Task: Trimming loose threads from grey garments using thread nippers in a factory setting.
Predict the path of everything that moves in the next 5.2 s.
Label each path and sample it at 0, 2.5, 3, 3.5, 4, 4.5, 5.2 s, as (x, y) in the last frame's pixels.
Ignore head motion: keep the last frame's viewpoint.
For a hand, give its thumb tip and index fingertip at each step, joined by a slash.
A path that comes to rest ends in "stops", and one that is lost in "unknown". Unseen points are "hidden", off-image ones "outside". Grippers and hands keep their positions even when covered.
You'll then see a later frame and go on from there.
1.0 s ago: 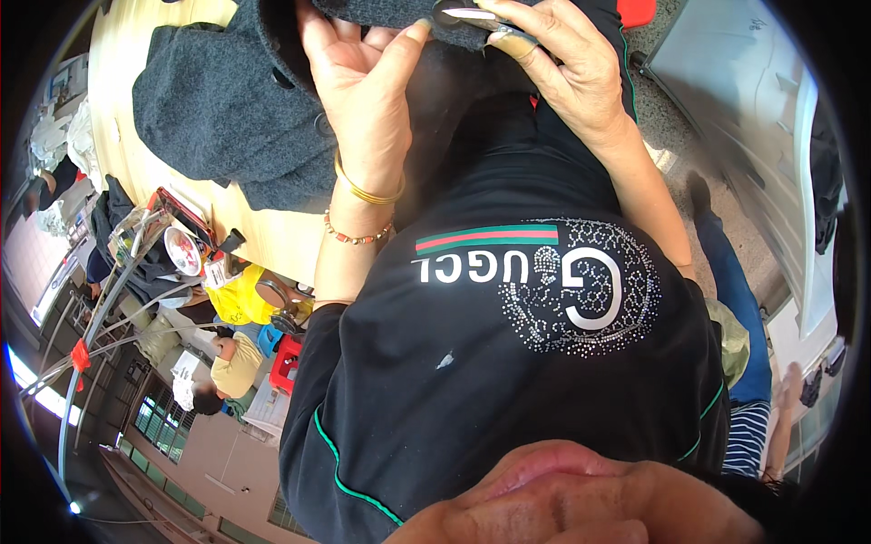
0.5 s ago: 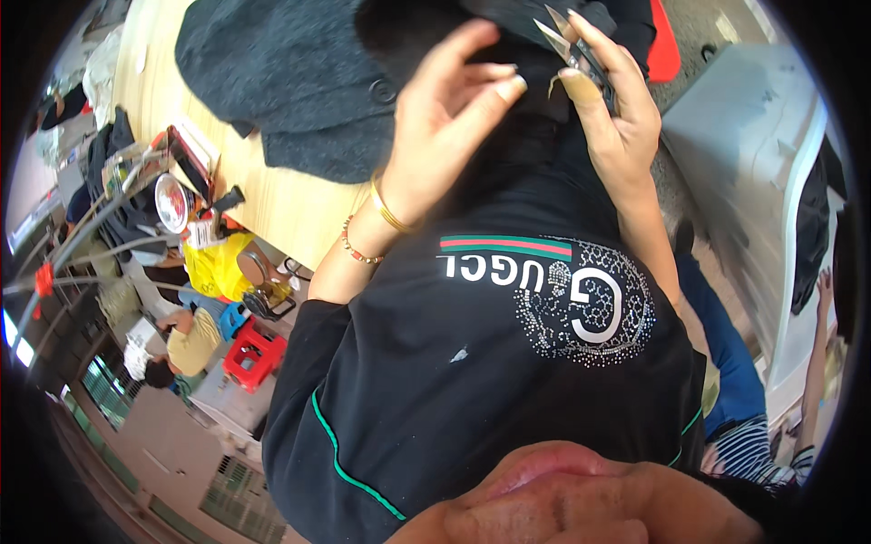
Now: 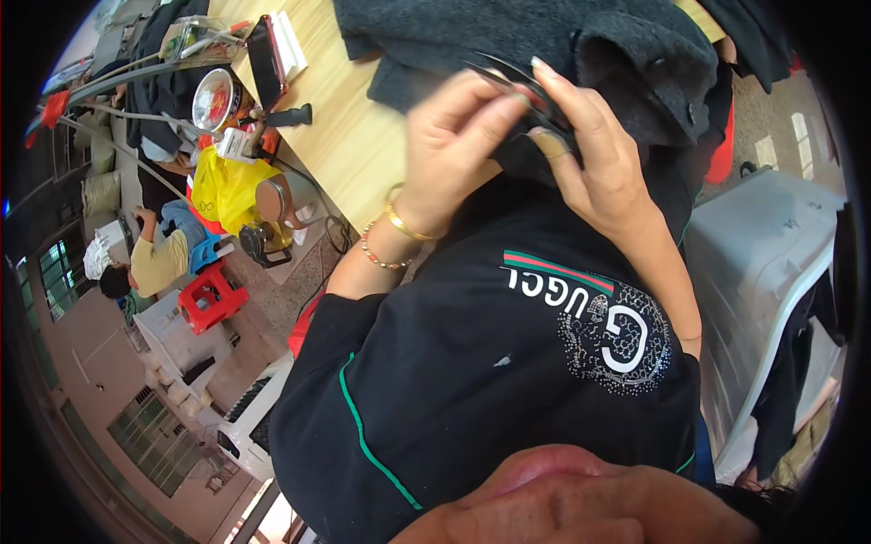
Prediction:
metal thread nippers: (524, 90) hidden (310, 47) stops
dark grey buttoned cardigan: (558, 54) (637, 97) (668, 100) (730, 134) outside outside outside

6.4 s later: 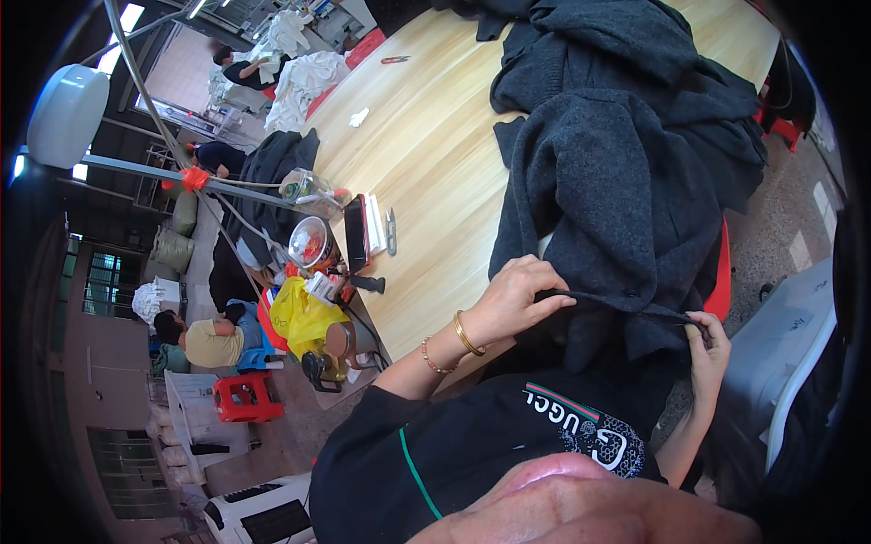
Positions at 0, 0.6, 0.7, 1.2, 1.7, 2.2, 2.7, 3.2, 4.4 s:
dark grey buttoned cardigan: (606, 197) (601, 192) (598, 194) (596, 198) (612, 245) (609, 253) (608, 255) (605, 267) (631, 266)
left hand: (568, 305)/(560, 294) (647, 312)/(638, 295) (658, 320)/(652, 303) (650, 347)/(657, 308) (622, 331)/(634, 301) (618, 332)/(632, 315) (622, 320)/(634, 314) (605, 343)/(602, 326) (637, 350)/(641, 337)
right hand: (688, 328)/(690, 315) (677, 357)/(679, 341) (652, 366)/(645, 345) (664, 335)/(661, 318) (643, 333)/(640, 314) (644, 335)/(652, 314) (643, 337)/(649, 322) (702, 325)/(705, 306) (638, 382)/(642, 371)

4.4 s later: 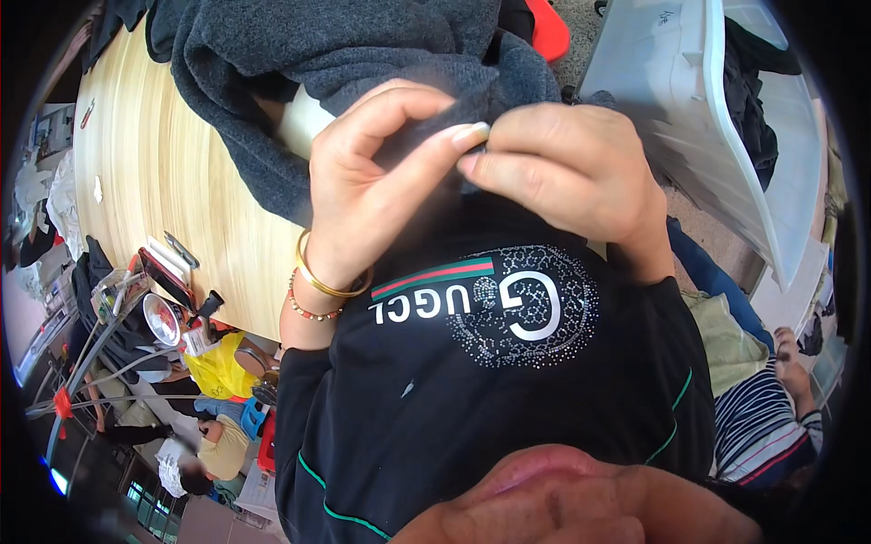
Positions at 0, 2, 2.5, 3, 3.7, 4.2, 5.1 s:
dark grey buttoned cardigan: (354, 54) (348, 77) (352, 92) (385, 93) (354, 108) (364, 98) (344, 113)
left hand: (464, 143)/(455, 124) (411, 122)/(419, 112) (386, 152)/(379, 140) (372, 207)/(373, 198) (458, 158)/(451, 142) (454, 179)/(441, 123) (432, 185)/(419, 148)
right hand: (503, 182)/(492, 168) (526, 103)/(510, 80) (520, 150)/(513, 132) (584, 94)/(582, 65) (483, 202)/(470, 189) (497, 158)/(482, 146) (468, 162)/(450, 138)

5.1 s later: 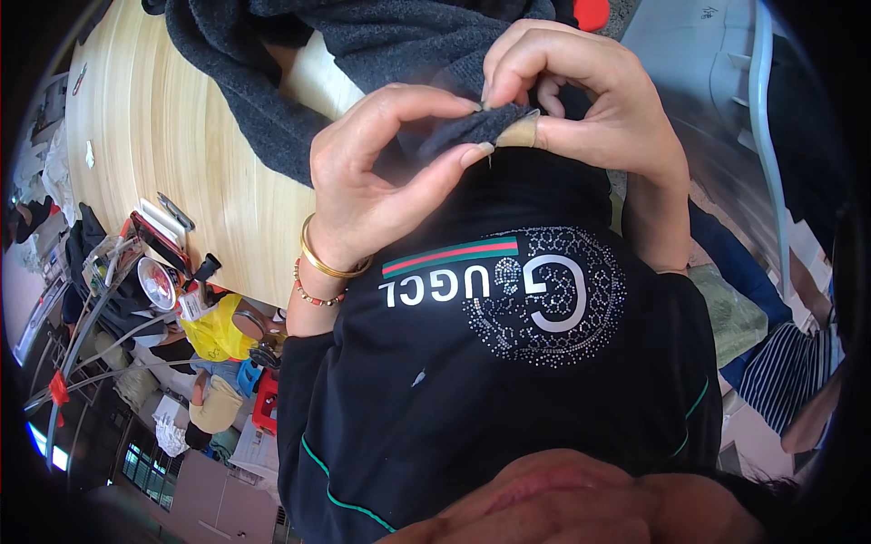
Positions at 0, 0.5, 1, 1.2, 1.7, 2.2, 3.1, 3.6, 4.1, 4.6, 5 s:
dark grey buttoned cardigan: (395, 48) (394, 37) (400, 16) outside (651, 34) (750, 70) hidden hidden hidden hidden hidden
left hand: (469, 150)/(459, 106) (467, 140)/(462, 109) (462, 119)/(469, 95) (426, 38)/outside (581, 241)/(612, 215) (577, 205)/(645, 189) unknown
right hand: (512, 128)/(496, 98) (520, 122)/(515, 102) (520, 118)/(512, 103) (589, 187)/(584, 166) (483, 45)/(494, 13) unknown

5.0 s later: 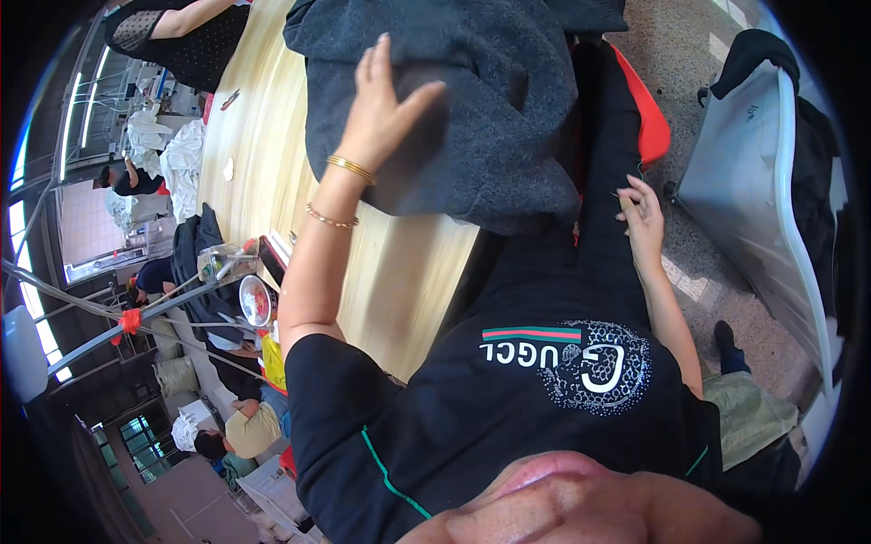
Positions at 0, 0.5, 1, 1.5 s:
dark grey buttoned cardigan: (456, 116) (430, 129) (421, 159) (474, 145)
left hand: (432, 89)/(379, 40) (397, 109)/(391, 97) (340, 152)/(335, 137) (410, 16)/(412, 6)
right hand: (624, 197)/(627, 175) (545, 102)/(543, 86) (542, 160)/(537, 131) (578, 63)/(584, 52)

